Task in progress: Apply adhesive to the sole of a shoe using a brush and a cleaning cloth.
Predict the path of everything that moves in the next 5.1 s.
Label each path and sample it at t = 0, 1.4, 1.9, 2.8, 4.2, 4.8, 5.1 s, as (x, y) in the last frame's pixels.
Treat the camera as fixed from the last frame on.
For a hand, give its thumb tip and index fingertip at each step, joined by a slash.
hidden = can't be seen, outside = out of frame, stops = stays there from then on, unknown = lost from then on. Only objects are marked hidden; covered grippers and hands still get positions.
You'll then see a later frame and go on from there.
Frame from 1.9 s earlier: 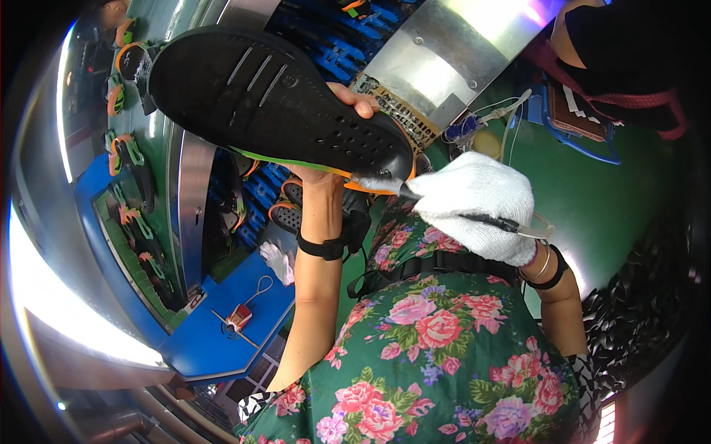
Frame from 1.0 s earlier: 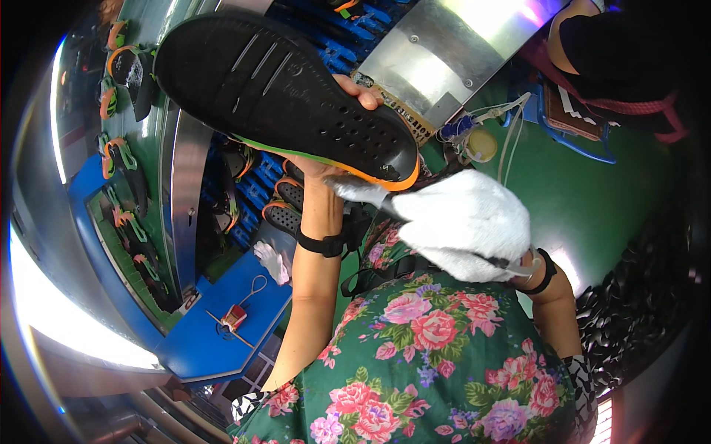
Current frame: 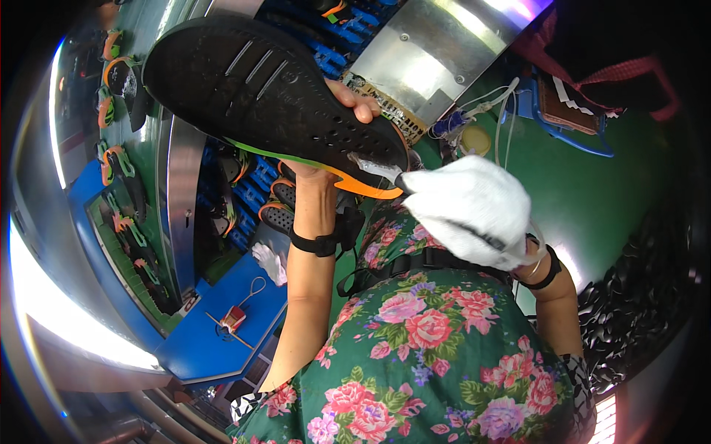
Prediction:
black shoe sole with orange and green trim: (276, 103) (402, 107) (382, 119) (361, 99) (305, 59) (298, 74) (297, 79)
glue brush with black handle and tube: (420, 191) (403, 199) (436, 124) (408, 121) (365, 155) (384, 189) (400, 193)
left hand: (245, 125)/(334, 97) (357, 60)/(408, 89) (355, 102)/(389, 96) (313, 105)/(408, 78) (272, 95)/(372, 41) (263, 93)/(334, 34) (255, 100)/(325, 32)
right hand: (423, 214)/(418, 200) (407, 222)/(393, 218) (426, 138)/(415, 122) (418, 154)/(405, 96) (383, 180)/(360, 162) (396, 211)/(381, 201) (400, 217)/(391, 211)

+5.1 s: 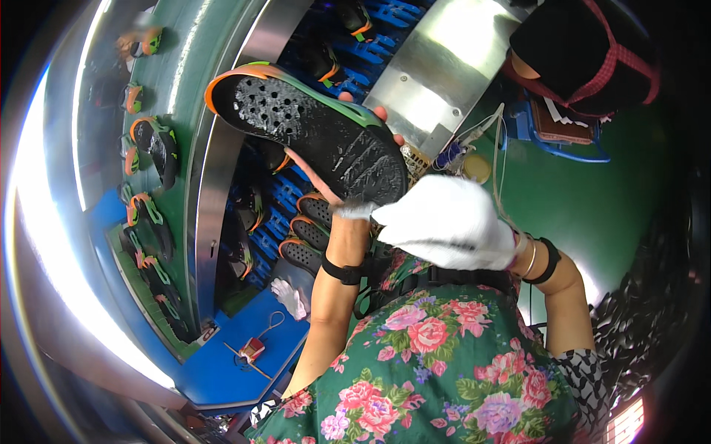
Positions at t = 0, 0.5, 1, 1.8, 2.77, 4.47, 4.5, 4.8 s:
black shoe sole with orange and green trim: (313, 133) (324, 123) (364, 111) (412, 114) (388, 140) hidden hidden hidden
glue brush with black handle and tube: (400, 220) (414, 212) (406, 219) (412, 229) (428, 78) (429, 150) (428, 148) (409, 152)
left hand: (280, 151)/(333, 93) (286, 148)/(360, 97) (304, 125)/(384, 94) (341, 121)/(377, 117) (341, 144)/(403, 134) outside outside outside
right hand: (402, 240)/(393, 234) (413, 236)/(403, 224) (416, 249)/(398, 238) (428, 245)/(415, 244) (422, 110)/(402, 97) (425, 154)/(419, 144) (424, 154)/(418, 144) (405, 155)/(398, 147)

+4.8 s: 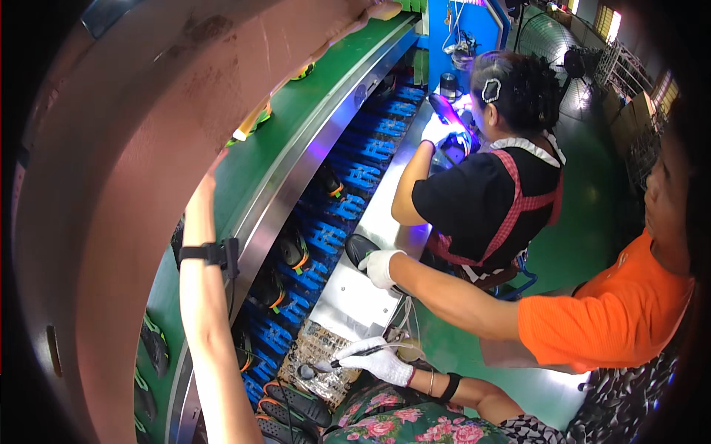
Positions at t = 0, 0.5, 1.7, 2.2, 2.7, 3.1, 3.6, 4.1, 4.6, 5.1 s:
black shoe sole with orange and green trim: hidden (230, 353) (301, 378) (303, 374) (305, 357) (296, 356) (295, 356) (292, 357) (282, 357) (274, 358)
glue brush with black handle and tube: (347, 360) (343, 350) (307, 391) (289, 367) (284, 386) (286, 396) (301, 382) (306, 397) (317, 391) (322, 402)
left hand: (213, 139)/(208, 132) (155, 307)/(163, 300) (258, 382)/(284, 359) (266, 387)/(294, 356) (276, 384)/(303, 356) (270, 379)/(302, 348) (282, 371)/(324, 350) (271, 375)/(313, 354) (256, 374)/(310, 349) (243, 377)/(290, 347)
right hand: (344, 363)/(338, 357) (340, 353)/(332, 345) (311, 398)/(306, 394) (303, 393)/(280, 379) (299, 401)/(280, 392) (299, 405)/(282, 399) (315, 403)/(299, 395) (320, 409)/(303, 402) (326, 406)/(313, 402) (329, 411)/(320, 406)

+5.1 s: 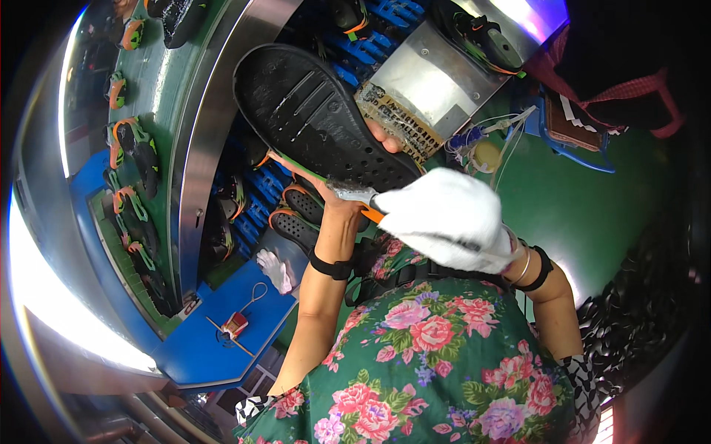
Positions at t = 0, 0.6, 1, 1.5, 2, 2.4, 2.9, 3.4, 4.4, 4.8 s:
black shoe sole with orange and green trim: (322, 130) (309, 133) (309, 129) (314, 121) (313, 115) (302, 110) (293, 104) (295, 99) (294, 82) (294, 84)
glue brush with black handle and tube: (398, 211) (405, 212) (418, 215) (436, 208) (438, 210) (434, 210) (440, 209) (433, 216) (448, 200) (450, 203)
left hand: (266, 164)/(352, 112) (247, 176)/(334, 105) (244, 175)/(330, 97) (247, 166)/(348, 100) (247, 157)/(357, 107) (269, 130)/(355, 111) (279, 130)/(357, 105) (233, 159)/(353, 92) (242, 142)/(356, 85) (236, 134)/(356, 81)
right hand: (404, 230)/(395, 219) (415, 228)/(404, 217) (424, 232)/(422, 225) (441, 219)/(435, 209) (444, 224)/(438, 213) (442, 227)/(436, 214) (444, 230)/(438, 221) (434, 243)/(425, 235) (447, 224)/(441, 214) (454, 226)/(448, 217)

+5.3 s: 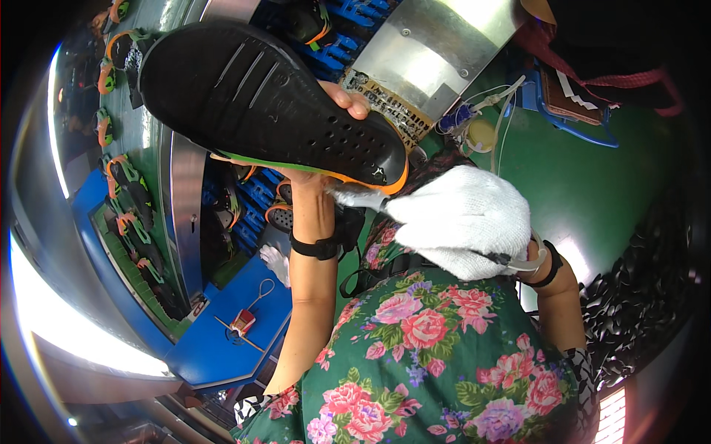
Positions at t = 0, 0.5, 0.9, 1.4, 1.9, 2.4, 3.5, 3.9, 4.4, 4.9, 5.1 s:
black shoe sole with orange and green trim: (273, 108) (274, 105) (271, 100) (273, 98) (346, 82) (392, 100) (371, 108) (363, 98) (367, 95) (340, 78) (329, 66)
glue brush with black handle and tube: (405, 216) (423, 203) (426, 213) (413, 212) (417, 190) (410, 211) (431, 123) (416, 115) (376, 66) (368, 115) (373, 123)
left hand: (219, 174)/(325, 95) (239, 158)/(328, 90) (216, 154)/(334, 95) (232, 138)/(327, 91) (241, 94)/(379, 58) (307, 63)/(400, 74) (369, 112)/(395, 105) (304, 126)/(359, 100) (326, 113)/(388, 89) (304, 100)/(378, 66) (285, 98)/(370, 45)
right hand: (414, 241)/(405, 235) (427, 226)/(415, 221) (428, 224)/(424, 213) (424, 230)/(417, 218) (423, 224)/(408, 214) (416, 232)/(397, 222) (417, 135)/(402, 120) (414, 136)/(405, 116) (390, 119)/(343, 90) (392, 130)/(366, 106) (384, 144)/(365, 129)

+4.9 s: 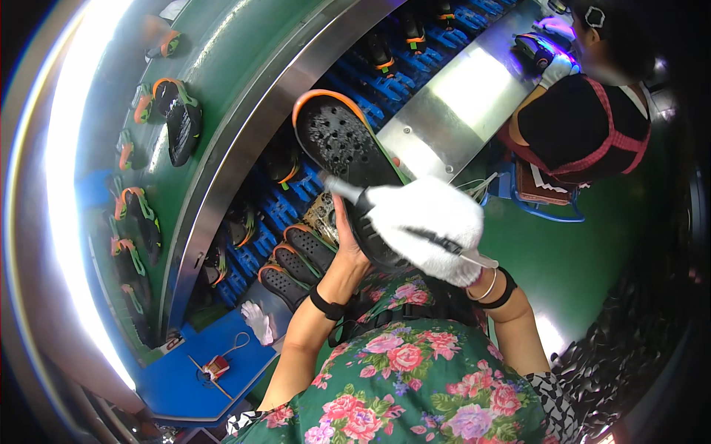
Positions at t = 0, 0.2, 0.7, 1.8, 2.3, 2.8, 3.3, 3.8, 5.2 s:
black shoe sole with orange and green trim: (353, 172) (350, 163) (330, 166) (339, 151) (374, 166) (411, 174) (405, 160) (391, 163) outside
glue brush with black handle and tube: (383, 211) (384, 216) (389, 219) (399, 257) (397, 266) (404, 248) (395, 261) (432, 184) (432, 182)
left hand: (324, 185)/(383, 165) (313, 182)/(382, 150) (303, 169)/(371, 138) (296, 173)/(381, 144) (315, 165)/(388, 156) (344, 173)/(382, 169) (340, 154)/(384, 149) (350, 161)/(401, 161) outside
right hand: (396, 222)/(385, 206) (389, 231)/(379, 220) (392, 246)/(383, 232) (399, 270)/(392, 262) (407, 279)/(397, 269) (411, 279)/(394, 269) (406, 278)/(396, 270) (430, 187)/(424, 175) (424, 187)/(419, 177)

